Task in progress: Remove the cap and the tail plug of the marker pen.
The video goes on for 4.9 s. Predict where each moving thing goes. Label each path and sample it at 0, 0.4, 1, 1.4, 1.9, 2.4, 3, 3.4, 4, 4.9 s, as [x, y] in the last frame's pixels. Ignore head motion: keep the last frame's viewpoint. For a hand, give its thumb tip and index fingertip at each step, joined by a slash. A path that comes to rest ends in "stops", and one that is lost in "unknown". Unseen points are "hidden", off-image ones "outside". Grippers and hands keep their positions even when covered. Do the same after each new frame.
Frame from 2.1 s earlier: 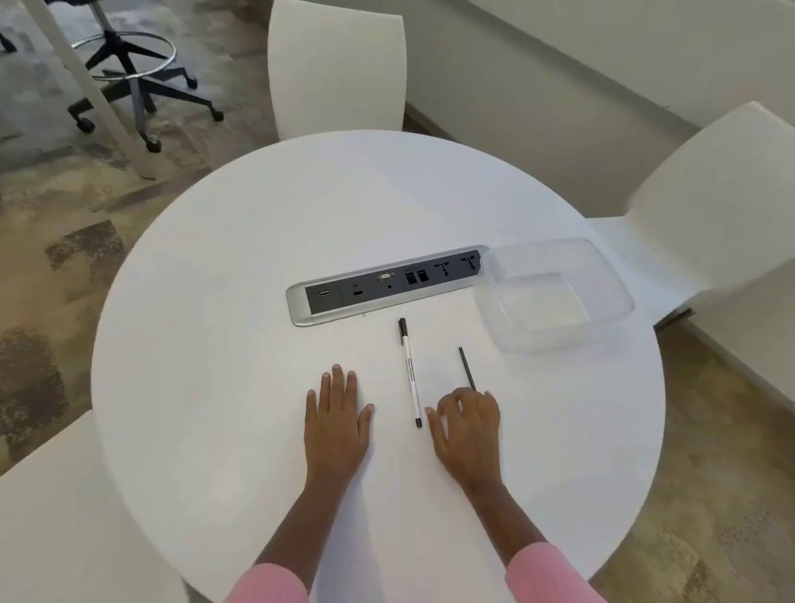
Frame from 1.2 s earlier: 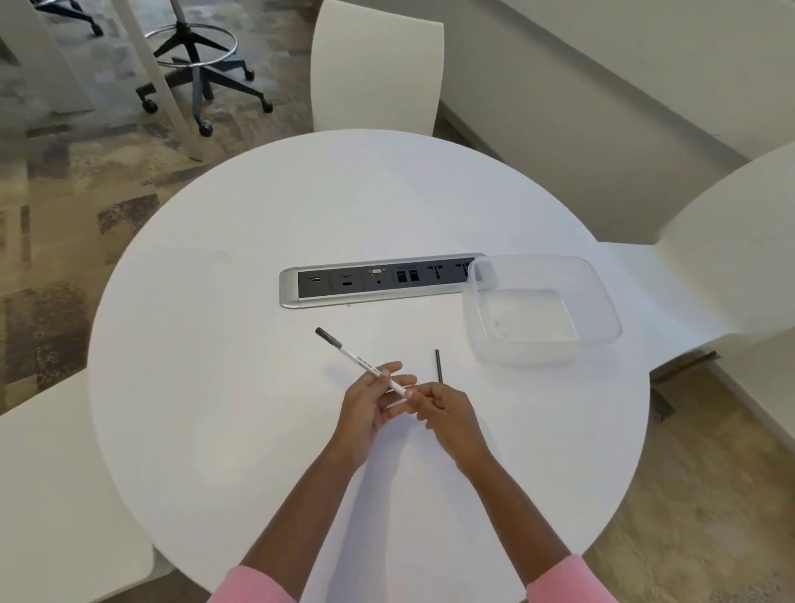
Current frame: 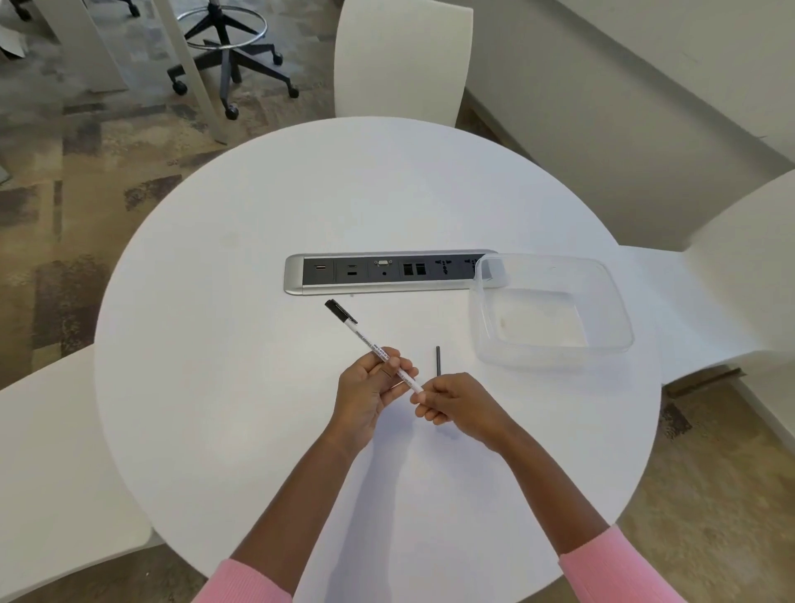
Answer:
white marker pen with black cap: [375, 348] [371, 342] [352, 331] [357, 339] [353, 349] [388, 315] [478, 335] [477, 346] [475, 347] [471, 350]
short black tail plug: hidden hidden [416, 357] [424, 359] [416, 370] [407, 381] [409, 341] [402, 344] [391, 349] [387, 352]
left hand: [396, 357]/[402, 355] [397, 351]/[405, 350] [377, 332]/[379, 326] [383, 339]/[386, 336] [389, 344]/[391, 340] [404, 332]/[419, 337] [419, 345]/[427, 330] [400, 335]/[402, 353] [381, 322]/[397, 368] [380, 323]/[385, 363]
right hand: [420, 394]/[411, 403] [430, 375]/[419, 383] [441, 338]/[420, 356] [423, 344]/[421, 374] [421, 334]/[421, 365] [421, 343]/[411, 376] [447, 328]/[434, 333] [441, 330]/[430, 338] [427, 343]/[422, 345] [422, 346]/[414, 350]

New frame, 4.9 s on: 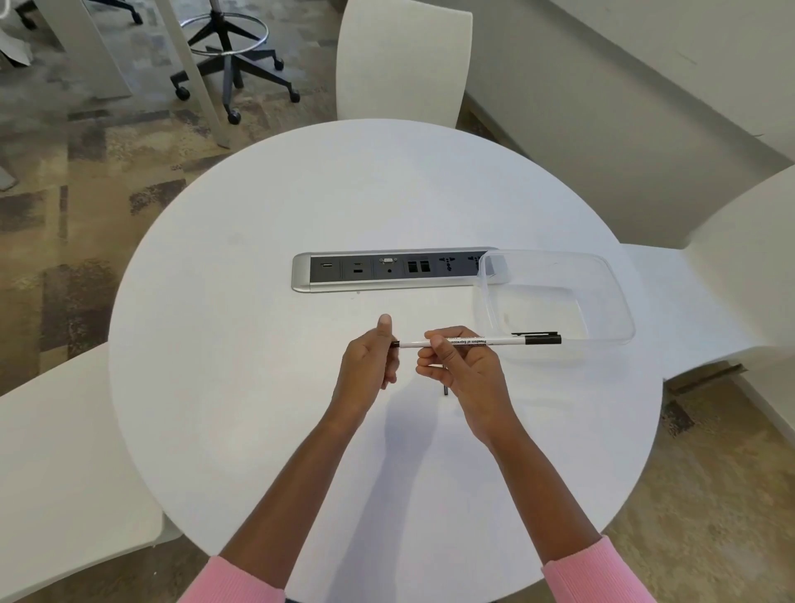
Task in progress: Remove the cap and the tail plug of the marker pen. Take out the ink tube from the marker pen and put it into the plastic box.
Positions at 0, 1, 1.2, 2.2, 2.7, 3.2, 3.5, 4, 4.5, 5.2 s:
white marker pen with black cap: [477, 341] [480, 343] [480, 348] [491, 346] [496, 340] [581, 361] [518, 357] [504, 353] [464, 356] [444, 360]
short black tail plug: [395, 344] hidden hidden [414, 348] [379, 335] [348, 323] [386, 332] [377, 342] [342, 358] [335, 365]
left hand: [388, 316]/[394, 354] [398, 327]/[403, 350] [396, 327]/[398, 353] [419, 353]/[421, 352] [406, 329]/[410, 359] [330, 312]/[326, 342] [370, 324]/[371, 356] [363, 348]/[375, 358] [336, 365]/[336, 370] [334, 369]/[322, 368]
right hand: [430, 337]/[423, 341] [437, 338]/[427, 341] [436, 340]/[428, 343] [427, 344]/[418, 343] [418, 339]/[414, 338] [490, 345]/[510, 343] [439, 357]/[451, 353] [433, 362]/[438, 355] [410, 371]/[411, 373] [400, 384]/[405, 382]

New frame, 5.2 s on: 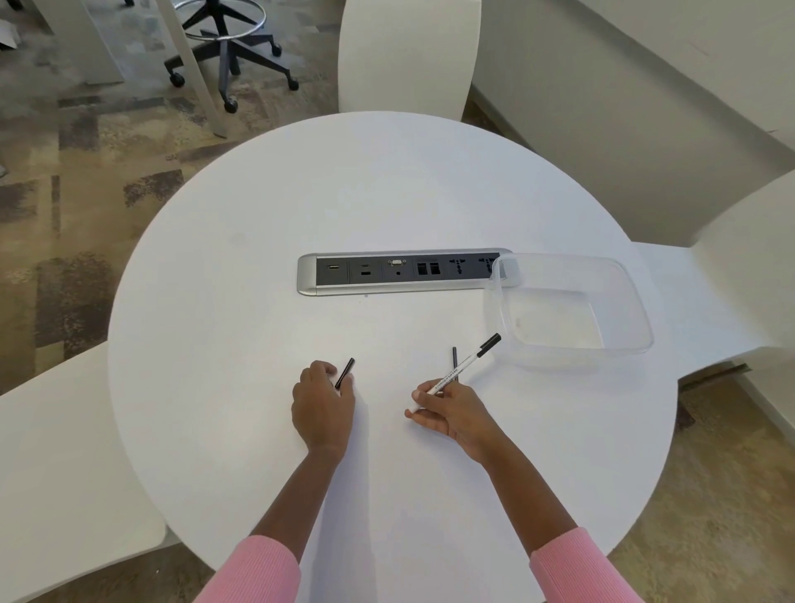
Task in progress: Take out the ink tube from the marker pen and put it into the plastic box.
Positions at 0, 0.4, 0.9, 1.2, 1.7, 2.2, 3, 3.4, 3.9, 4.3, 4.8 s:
white marker pen with black cap: [458, 369] [463, 372] [438, 380] [448, 381] [478, 389] [470, 382] [479, 382] [449, 379] [450, 384] [469, 378] [486, 356]
blue ink tube: hidden hidden hidden hidden hidden hidden hidden hidden [417, 391] [399, 394] [393, 395]
left hand: [343, 376]/[331, 375] [373, 399]/[368, 375] [382, 416]/[376, 385] [382, 417]/[376, 385] [376, 410]/[379, 378] [389, 377]/[420, 385] [363, 372]/[382, 368] [362, 384]/[332, 354] [362, 397]/[329, 363] [393, 408]/[382, 380] [370, 408]/[367, 407]
right hand: [412, 394]/[418, 392] [426, 393]/[422, 387] [420, 388]/[417, 384] [425, 388]/[421, 384] [454, 378]/[447, 378] [430, 381]/[426, 377] [441, 393]/[441, 387] [430, 383]/[423, 378] [431, 389]/[428, 386] [445, 380]/[443, 378] [460, 359]/[457, 357]

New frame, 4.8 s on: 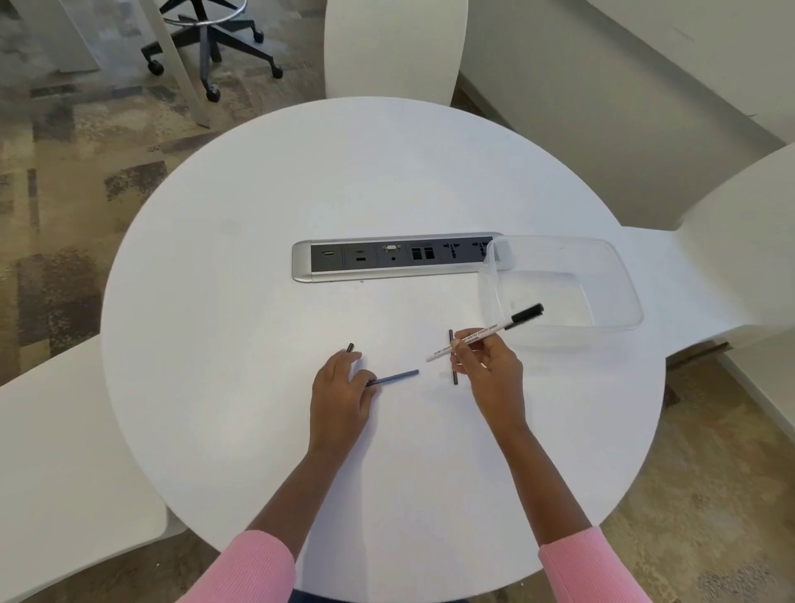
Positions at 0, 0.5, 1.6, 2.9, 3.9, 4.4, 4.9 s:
white marker pen with black cap: [483, 334] [430, 357] [418, 352] stops
blue ink tube: [394, 378] [394, 378] [381, 385] [539, 276] [541, 310] stops
left hand: [370, 391]/[367, 390] [357, 378]/[350, 370] [323, 375]/[315, 352] [329, 373]/[319, 352] [342, 365]/[327, 354] [342, 369]/[328, 350] [336, 379]/[328, 351]
right hand: [457, 339]/[456, 337] [431, 371]/[436, 366] [394, 375]/[391, 370] [551, 280]/[551, 281] [558, 267]/[554, 272] [455, 364]/[450, 366] [427, 382]/[432, 381]

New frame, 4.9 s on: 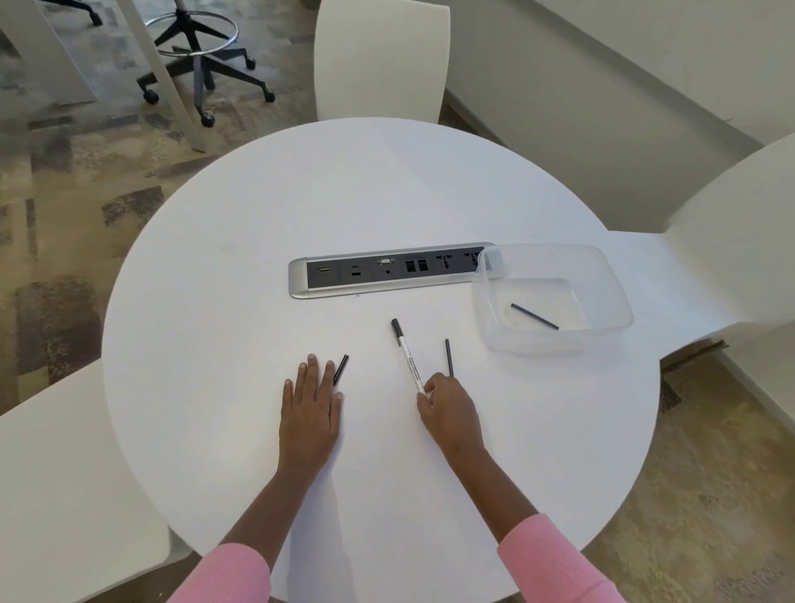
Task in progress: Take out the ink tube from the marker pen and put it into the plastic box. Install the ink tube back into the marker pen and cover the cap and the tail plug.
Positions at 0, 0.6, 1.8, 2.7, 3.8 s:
white marker pen with black cap: [412, 367] [395, 361] [365, 366] [369, 350] [373, 346]
left hand: [335, 393]/[327, 365] [357, 381]/[362, 365] [371, 365]/[381, 369] [376, 344]/[389, 345] [382, 338]/[394, 339]
right hand: [426, 392]/[430, 391] [408, 400]/[409, 401] [461, 381]/[458, 383] [447, 353]/[452, 345] [418, 354]/[422, 315]

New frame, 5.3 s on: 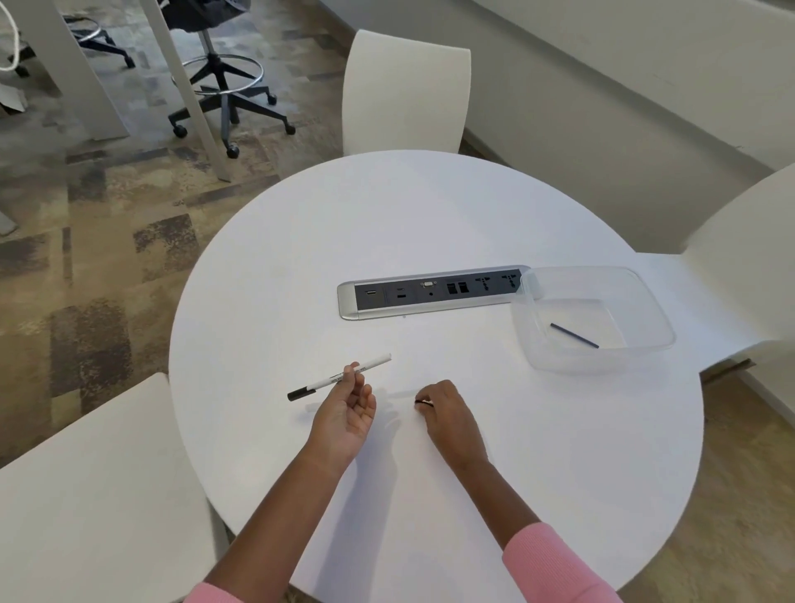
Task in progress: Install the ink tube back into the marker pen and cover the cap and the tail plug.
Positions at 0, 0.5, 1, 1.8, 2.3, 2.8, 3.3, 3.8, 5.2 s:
white marker pen with black cap: [339, 377] [387, 380] [405, 381] [413, 377] [410, 380] [409, 379] [405, 370] [406, 369] [405, 354]
short black tail plug: [424, 402] [460, 360] [483, 362] [485, 372] [478, 377] [473, 384] stops
left hand: [354, 367]/[362, 366] [401, 372]/[408, 372] [418, 373]/[427, 372] [425, 372]/[435, 373] [422, 375]/[431, 374] [428, 377]/[438, 376] [442, 377]/[451, 379] [444, 376]/[454, 377] [445, 371]/[454, 371]
right hand: [424, 403]/[420, 402] [476, 362]/[476, 351] [497, 365]/[495, 354] [486, 373]/[485, 364] [478, 375]/[471, 378] [474, 385]/[467, 406] [469, 392]/[464, 394] [471, 384]/[465, 408] [471, 385]/[477, 414]

